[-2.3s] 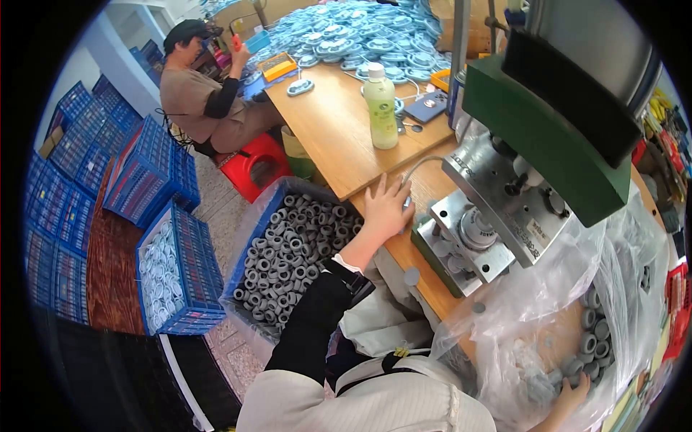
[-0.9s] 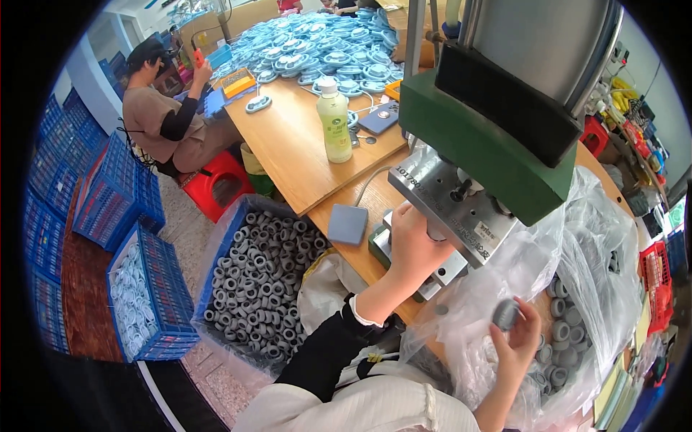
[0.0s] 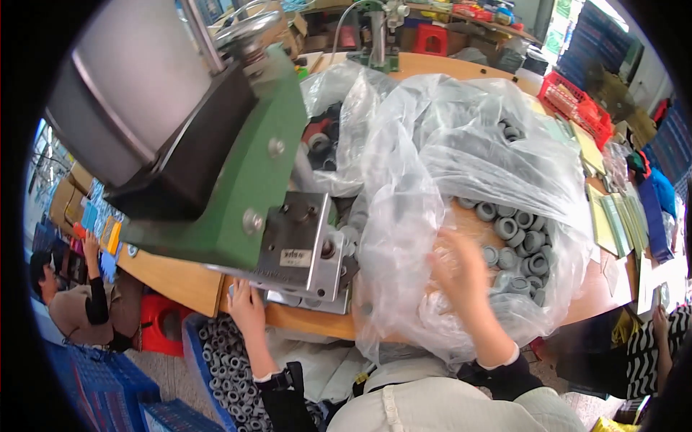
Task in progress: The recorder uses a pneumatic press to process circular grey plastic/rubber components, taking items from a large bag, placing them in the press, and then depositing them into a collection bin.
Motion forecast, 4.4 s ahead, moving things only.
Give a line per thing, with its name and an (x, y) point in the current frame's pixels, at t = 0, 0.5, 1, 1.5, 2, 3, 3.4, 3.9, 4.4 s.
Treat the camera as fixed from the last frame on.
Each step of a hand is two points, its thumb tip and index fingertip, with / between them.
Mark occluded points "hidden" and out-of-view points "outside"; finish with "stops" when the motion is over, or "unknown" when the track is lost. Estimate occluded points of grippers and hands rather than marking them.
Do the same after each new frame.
grey plastic ring: hidden (499, 256) (493, 228) hidden hidden hidden hidden (558, 323) hidden
left hand: (255, 288)/(251, 278) (287, 290)/(250, 275) (318, 236)/(295, 226) (326, 231)/(296, 221) (331, 242)/(304, 225) (298, 244)/(276, 231) (289, 233)/(276, 224) (292, 247)/(275, 236) (310, 235)/(285, 226)
right hand: (430, 268)/(442, 239) (491, 260)/(504, 245) (487, 240)/(491, 220) (457, 240)/(462, 213) (464, 247)/(476, 223) (606, 413)/(608, 404) unknown

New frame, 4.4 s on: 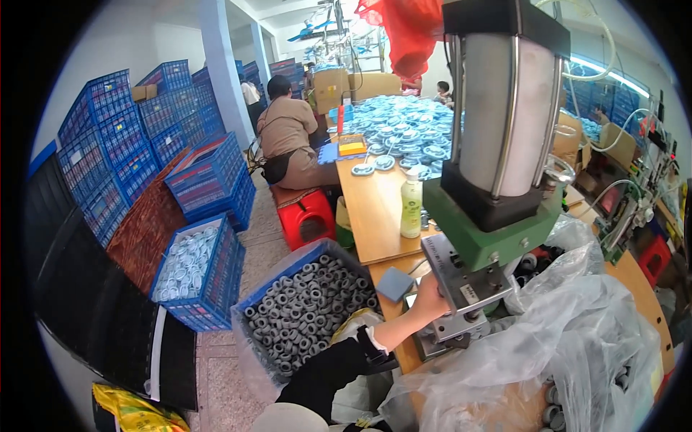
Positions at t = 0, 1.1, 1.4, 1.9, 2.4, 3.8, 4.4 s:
grey plastic ring: hidden outside (499, 418) (535, 427) (513, 392) hidden hidden
left hand: (467, 293)/(462, 273) (329, 298)/(313, 286) (321, 344)/(309, 326) (324, 378)/(318, 379) (421, 311)/(421, 275) (402, 284)/(404, 272) (463, 293)/(465, 277)
right hand: outside outside/(510, 424) (492, 431)/(515, 406) (521, 429)/(547, 422) (497, 400)/(525, 384) (543, 419)/(558, 414) (556, 387)/(566, 376)

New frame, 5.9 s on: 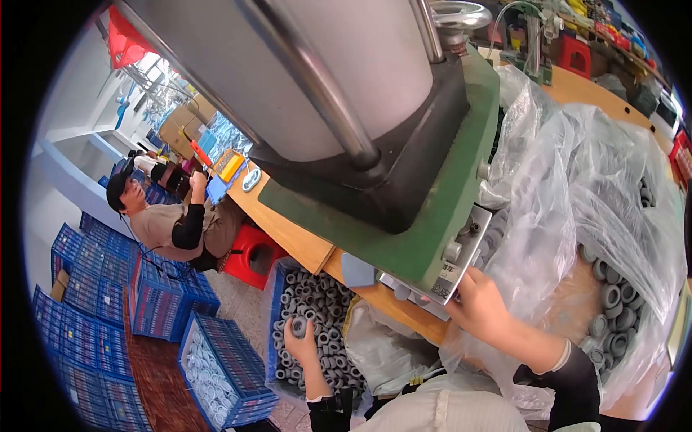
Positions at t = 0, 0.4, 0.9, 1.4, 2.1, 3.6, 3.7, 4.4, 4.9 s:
grey plastic ring: hidden hidden (455, 233) (470, 203) hidden hidden hidden hidden hidden
grey plastic ring: hidden hidden hidden hidden (468, 282) (406, 270) (403, 271) hidden hidden
grey plastic ring: hidden hidden hidden hidden hidden hidden hidden (590, 336) (585, 319)
left hand: (313, 320)/(295, 317) (338, 293)/(318, 285) (386, 253)/(378, 242) (465, 237)/(437, 212) (306, 333)/(279, 337) (421, 265)/(399, 251) (417, 269)/(395, 255) (349, 269)/(341, 257) (371, 268)/(364, 253)
right hand: (439, 298)/(445, 269) (420, 279)/(428, 262) (583, 283)/(594, 262) (612, 275)/(618, 263) (461, 307)/(476, 266) (567, 305)/(582, 279) (554, 312)/(572, 284) (446, 306)/(463, 269) (572, 323)/(588, 306)

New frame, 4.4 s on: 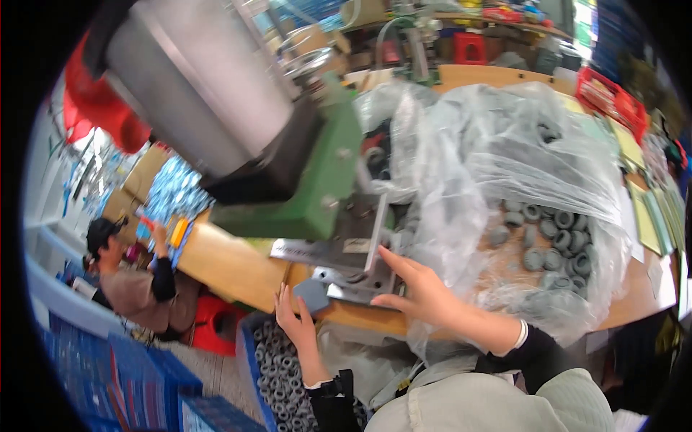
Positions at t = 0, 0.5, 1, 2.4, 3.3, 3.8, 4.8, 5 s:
large clear plastic bag of grey rings: (514, 205) (514, 205) (514, 205) (514, 205) (503, 195) (496, 194) (520, 194) (523, 191)
grey plastic ring: (533, 259) (533, 257) (449, 262) hidden hidden hidden hidden hidden
left hand: (300, 300)/(289, 292) (318, 293)/(308, 281) (364, 262)/(343, 252) (436, 347)/(432, 328) (470, 350)/(478, 316) (479, 354)/(495, 323) (518, 310)/(531, 272) (515, 316)/(527, 276)
right hand: (387, 292)/(388, 255) (525, 267)/(533, 247) (456, 285)/(461, 241) (574, 165)/(603, 125) (565, 140)/(576, 132) (582, 129)/(582, 135) (528, 55)/(524, 67) (536, 48)/(532, 58)

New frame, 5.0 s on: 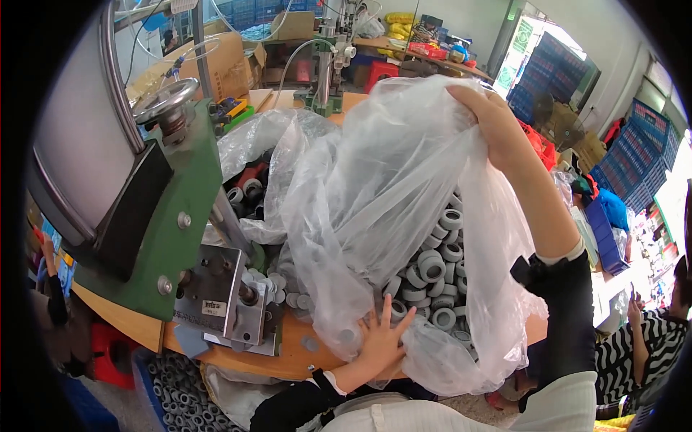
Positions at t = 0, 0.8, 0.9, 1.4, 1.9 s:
large clear plastic bag of grey rings: (405, 232) (422, 258) (421, 259) (415, 250) (420, 249)
left hand: (404, 347)/(412, 310) (383, 355)/(391, 316) (383, 354)/(390, 313) (393, 373)/(413, 346) (406, 353)/(413, 334)
right hand: (447, 88)/(439, 98) (485, 368)/(502, 354) (472, 361)/(484, 352) (471, 310)/(471, 305) (480, 338)/(478, 329)

